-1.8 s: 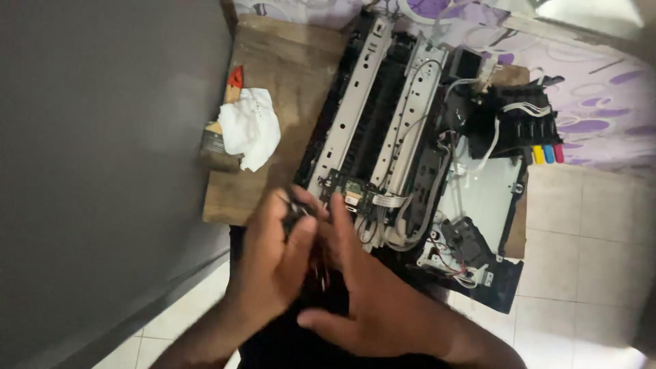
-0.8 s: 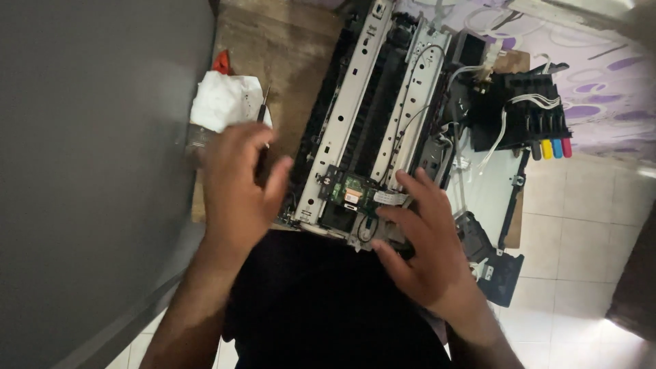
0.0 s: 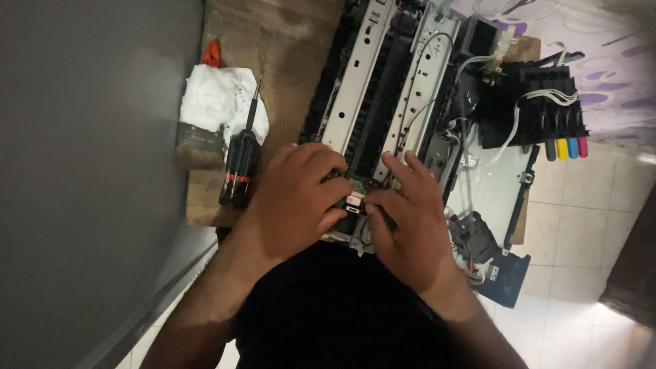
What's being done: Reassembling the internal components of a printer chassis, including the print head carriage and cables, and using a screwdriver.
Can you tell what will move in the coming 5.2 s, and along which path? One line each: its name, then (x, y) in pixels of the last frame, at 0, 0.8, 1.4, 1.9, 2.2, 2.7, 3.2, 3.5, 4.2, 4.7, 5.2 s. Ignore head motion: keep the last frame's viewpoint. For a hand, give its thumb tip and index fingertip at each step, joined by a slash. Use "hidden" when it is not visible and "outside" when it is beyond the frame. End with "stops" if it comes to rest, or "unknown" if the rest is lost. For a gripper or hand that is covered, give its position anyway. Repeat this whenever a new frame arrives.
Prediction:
left hand: (340, 216)/(345, 191) (345, 216)/(346, 192) (344, 217)/(343, 194) (344, 218)/(344, 198) (342, 217)/(347, 195) (342, 222)/(358, 188) (342, 216)/(355, 194) (342, 218)/(360, 181) (345, 220)/(359, 174) (344, 219)/(357, 170) (343, 216)/(363, 177)
right hand: (372, 208)/(369, 199) (372, 207)/(367, 204) (372, 209)/(367, 204) (371, 208)/(367, 203) (375, 220)/(376, 199) (384, 223)/(389, 196) (378, 220)/(380, 196) (379, 216)/(378, 204) (377, 210)/(380, 207) stops

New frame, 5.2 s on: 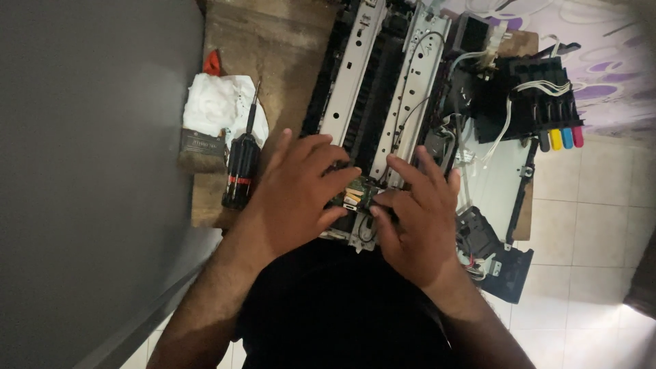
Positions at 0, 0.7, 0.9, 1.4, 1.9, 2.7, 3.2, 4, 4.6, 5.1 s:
green circuit board with ribbon cable: (356, 193) (354, 191) (354, 191) (366, 189) (467, 189) (476, 189) (482, 198) (506, 185) (499, 189) (479, 199)
left hand: (340, 214)/(358, 174) (345, 216)/(356, 166) (345, 215)/(356, 166) (357, 205)/(376, 162) (448, 192)/(493, 167) (404, 197)/(422, 170) (339, 222)/(352, 187) (349, 218)/(359, 188) (310, 184)/(314, 155) (350, 209)/(359, 170)
right hand: (376, 206)/(380, 203) (377, 209)/(380, 206) (376, 209)/(378, 206) (437, 235)/(446, 198) (535, 243)/(550, 226) (509, 231)/(527, 216) (472, 207)/(476, 191) (498, 194)/(508, 178) (494, 193)/(494, 182) (473, 214)/(479, 193)

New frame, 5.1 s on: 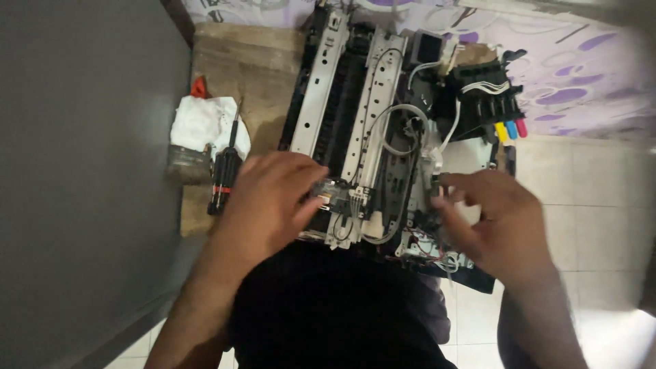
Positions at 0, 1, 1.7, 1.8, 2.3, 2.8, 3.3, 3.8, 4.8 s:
left hand: (323, 205)/(329, 170) (358, 195)/(339, 190) (357, 191)/(336, 195) (360, 193)/(339, 194) (358, 190)/(341, 188) (362, 195)/(347, 182) (357, 200)/(351, 179) stops
right hand: (435, 203)/(440, 184) (358, 194)/(363, 189) (356, 193)/(361, 188) (356, 196)/(360, 187) (358, 189)/(358, 184) (381, 170)/(376, 162) (469, 203)/(467, 208) (485, 229)/(478, 228) (462, 217)/(462, 216)

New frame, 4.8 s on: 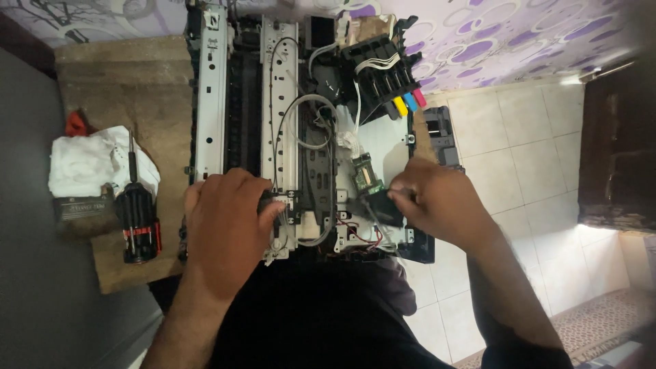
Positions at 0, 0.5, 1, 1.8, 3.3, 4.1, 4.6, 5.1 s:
green circuit board with ribbon cable: (367, 175) (368, 146) stops
black plastic cover: (383, 207) (380, 166) stops
grey cable with white connector: (318, 240) (318, 240) (318, 240) (318, 240) (275, 224) (301, 256) (310, 249) (317, 256)
left hand: (282, 208)/(269, 185) (282, 208)/(270, 184) (283, 207)/(271, 185) (279, 226)/(279, 187) (261, 239)/(273, 197) (285, 298)/(275, 275) (318, 280)/(297, 284) (313, 278)/(300, 279)
right hand: (391, 195)/(392, 194) (394, 152)/(396, 153) (374, 212)/(372, 215) (367, 225)/(369, 205) (295, 249)/(303, 250) (345, 259)/(313, 248) (323, 273)/(312, 249) (326, 267)/(309, 241)

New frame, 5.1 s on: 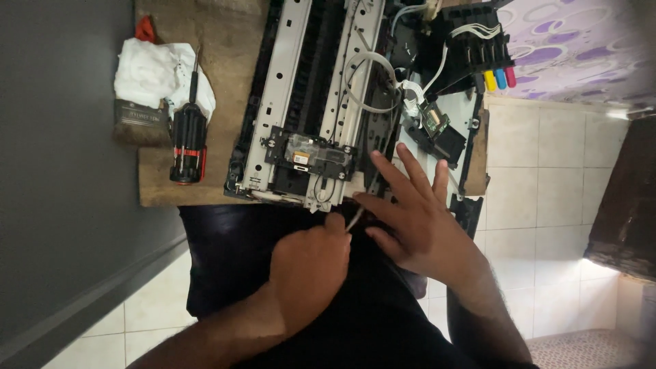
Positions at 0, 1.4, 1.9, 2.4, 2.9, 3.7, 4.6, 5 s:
black carriage module with clear top: (313, 156) (313, 156) (313, 156) (313, 156) (302, 146) (289, 171) (287, 170) (300, 166)
grey cable with white connector: (355, 219) (332, 237) stops
left hand: (348, 239)/(334, 238) (302, 207)/(297, 184) (323, 216)/(317, 210) (268, 145)/(262, 125) (271, 144)/(265, 131) (266, 158)/(254, 168) (268, 159)/(266, 165) (271, 164)/(272, 154)
right hand: (369, 229)/(358, 201) (364, 230)/(356, 204) (364, 222)/(360, 200) (362, 190)/(359, 146) (349, 192)/(345, 154) (341, 213)/(336, 174) (340, 210)/(332, 163) (343, 210)/(342, 166)

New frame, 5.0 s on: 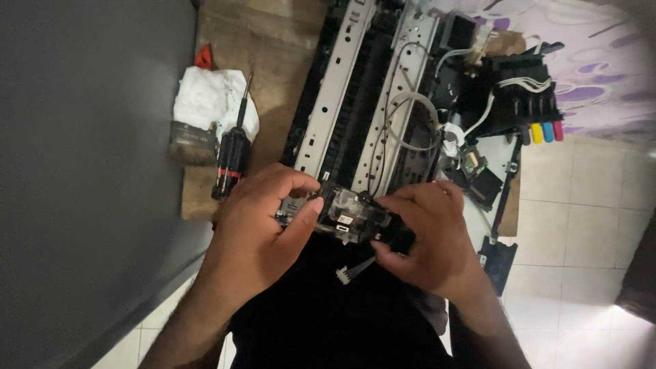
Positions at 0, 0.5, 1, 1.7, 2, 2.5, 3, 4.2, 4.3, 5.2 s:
black carriage module with clear top: (350, 213) (367, 249) (345, 236) (357, 211) (405, 209) (395, 206) (351, 203) (312, 206) (332, 224) (395, 258)
left hand: (316, 201)/(316, 190) (320, 247)/(324, 196) (298, 238)/(312, 215) (323, 245)/(335, 228) (362, 286)/(371, 249) (363, 301)/(367, 284) (333, 262)/(331, 225) (307, 242)/(313, 242) (316, 261)/(322, 260) (342, 284)/(325, 288)
right hand: (375, 245)/(378, 203) (371, 280)/(375, 239) (356, 313)/(356, 260) (359, 303)/(363, 253) (394, 287)/(397, 229) (388, 283)/(402, 236) (338, 265)/(346, 223) (359, 267)/(372, 204) (356, 285)/(362, 212) (389, 287)/(382, 274)

